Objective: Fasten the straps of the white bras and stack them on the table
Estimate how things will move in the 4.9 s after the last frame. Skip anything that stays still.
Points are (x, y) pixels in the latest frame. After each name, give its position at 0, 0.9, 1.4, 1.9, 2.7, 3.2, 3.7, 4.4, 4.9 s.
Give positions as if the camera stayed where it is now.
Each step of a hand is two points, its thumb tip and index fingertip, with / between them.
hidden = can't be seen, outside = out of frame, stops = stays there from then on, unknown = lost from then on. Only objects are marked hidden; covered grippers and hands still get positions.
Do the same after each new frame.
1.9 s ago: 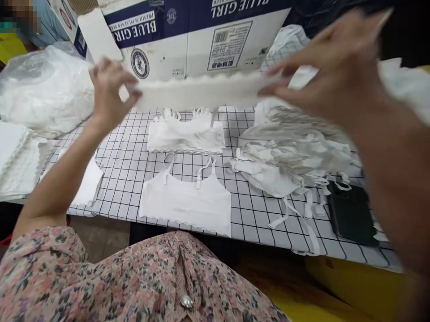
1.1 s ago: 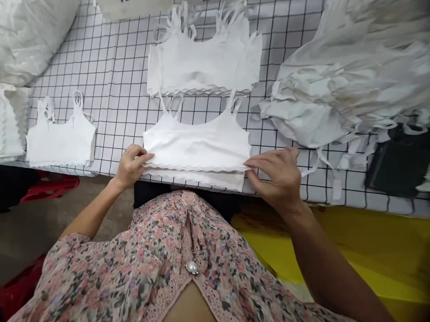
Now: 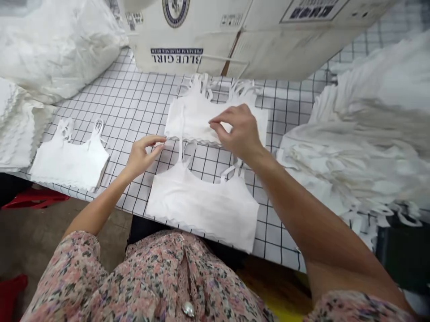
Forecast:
white bra with thin straps: (202, 206) (200, 205) (201, 208) (201, 207) (193, 204) (194, 207) (193, 204) (198, 206) (205, 209)
left hand: (164, 146)/(168, 142) (184, 128)/(182, 134) (195, 164)/(187, 165) (186, 189)/(181, 184) (185, 188)/(184, 192) (188, 187)/(185, 195) (185, 186)/(186, 194) (188, 189)/(187, 191) (187, 189)/(186, 191)
right hand: (210, 123)/(206, 127) (185, 123)/(180, 128) (186, 164)/(183, 165) (191, 178)/(191, 182) (189, 192)/(186, 193) (192, 193)/(188, 196) (192, 191)/(187, 195) (189, 187)/(191, 193) (181, 182)/(194, 188)

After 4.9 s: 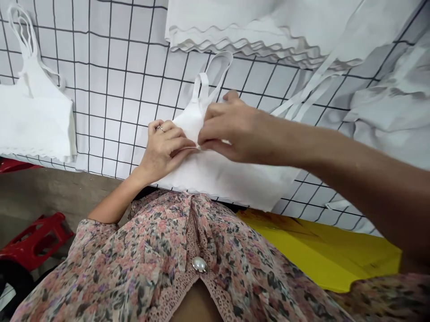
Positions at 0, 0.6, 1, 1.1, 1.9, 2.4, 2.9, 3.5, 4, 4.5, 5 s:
white bra with thin straps: (220, 172) (228, 163) (232, 167) (228, 167) (196, 155) (223, 167) (246, 189) (246, 180) (233, 175) (227, 168) (231, 170)
left hand: (195, 146)/(193, 148) (189, 142)/(185, 141) (185, 145)/(183, 131) (187, 159)/(192, 136) (281, 70)/(287, 54) unknown
right hand: (188, 139)/(206, 143) (189, 81)/(190, 78) (210, 52)/(196, 44) (230, 106)/(225, 63) outside outside outside (336, 120)/(308, 116) (315, 131)/(305, 138) (261, 157)/(256, 161) (252, 169)/(247, 172)

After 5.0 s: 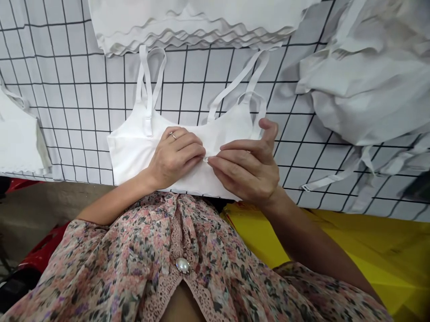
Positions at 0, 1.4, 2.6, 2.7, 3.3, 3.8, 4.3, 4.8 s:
white bra with thin straps: (191, 165) (191, 165) (175, 158) (175, 158) (176, 158) (181, 161) stops
left hand: (201, 149)/(202, 156) (201, 152)/(201, 158) (203, 148)/(205, 142) (204, 148)/(206, 138) (173, 170)/(185, 152) (221, 103)/(231, 70) outside/(246, 37) outside/(239, 30)
right hand: (211, 161)/(205, 165) (214, 158)/(206, 165) (224, 31)/(234, 40) (231, 28)/(237, 38) (254, 110)/(239, 94) outside/(268, 35) (194, 174)/(192, 145) (189, 176)/(190, 145)

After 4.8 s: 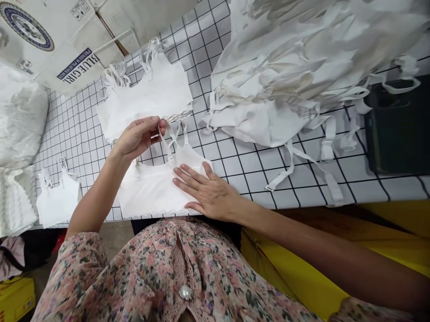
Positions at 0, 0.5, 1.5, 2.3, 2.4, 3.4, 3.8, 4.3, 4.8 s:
white bra with thin straps: (165, 188) (168, 194) (171, 193) (171, 192) (171, 192) (167, 191) (171, 190) (156, 195) (165, 191)
left hand: (165, 114)/(161, 128) (187, 144)/(185, 154) (182, 176)/(179, 176) (184, 174)/(184, 175) (184, 174)/(184, 175) (166, 174)/(170, 171) (151, 157)/(156, 154) (182, 133)/(186, 135) (189, 140)/(186, 146)
right hand: (182, 204)/(172, 179) (169, 168)/(177, 165) (180, 168)/(173, 170) (183, 170)/(187, 175) (182, 170)/(185, 175) (196, 97)/(200, 104) (178, 89)/(185, 90) (166, 45)/(181, 43) (173, 138)/(193, 142)

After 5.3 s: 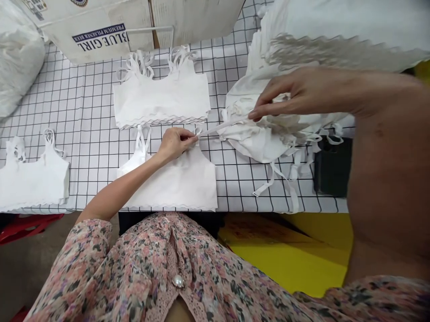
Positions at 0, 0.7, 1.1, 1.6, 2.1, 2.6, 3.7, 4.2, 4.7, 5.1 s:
left hand: (196, 139)/(197, 143) (191, 130)/(204, 153) (199, 157)/(205, 150) (203, 162)/(197, 165) (183, 174)/(178, 168) (185, 174)/(185, 175) (186, 174)/(180, 179) (184, 175)/(181, 177) (185, 174)/(180, 177) (180, 173)/(178, 161)
right hand: (241, 121)/(255, 115) (208, 150)/(204, 156) (194, 156)/(198, 156) (193, 158)/(198, 161) (190, 161)/(197, 165) (189, 167)/(194, 172) (181, 171)/(189, 173) (189, 165)/(180, 161) (204, 140)/(194, 122) (213, 143)/(204, 133)

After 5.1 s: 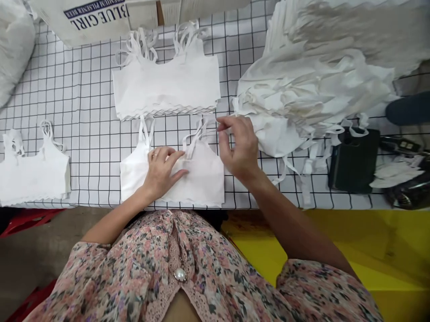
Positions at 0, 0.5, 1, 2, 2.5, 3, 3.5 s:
left hand: (184, 168)/(182, 155) (178, 189)/(187, 173) (179, 189)/(185, 175) (177, 194)/(187, 177) (160, 184)/(144, 159) (173, 186)/(165, 160) (138, 178)/(124, 157)
right hand: (221, 135)/(212, 125) (219, 147)/(220, 131) (215, 122)/(213, 125) (214, 117)/(210, 100) (191, 188)/(206, 162) (183, 190)/(195, 163) (212, 169)/(223, 149)

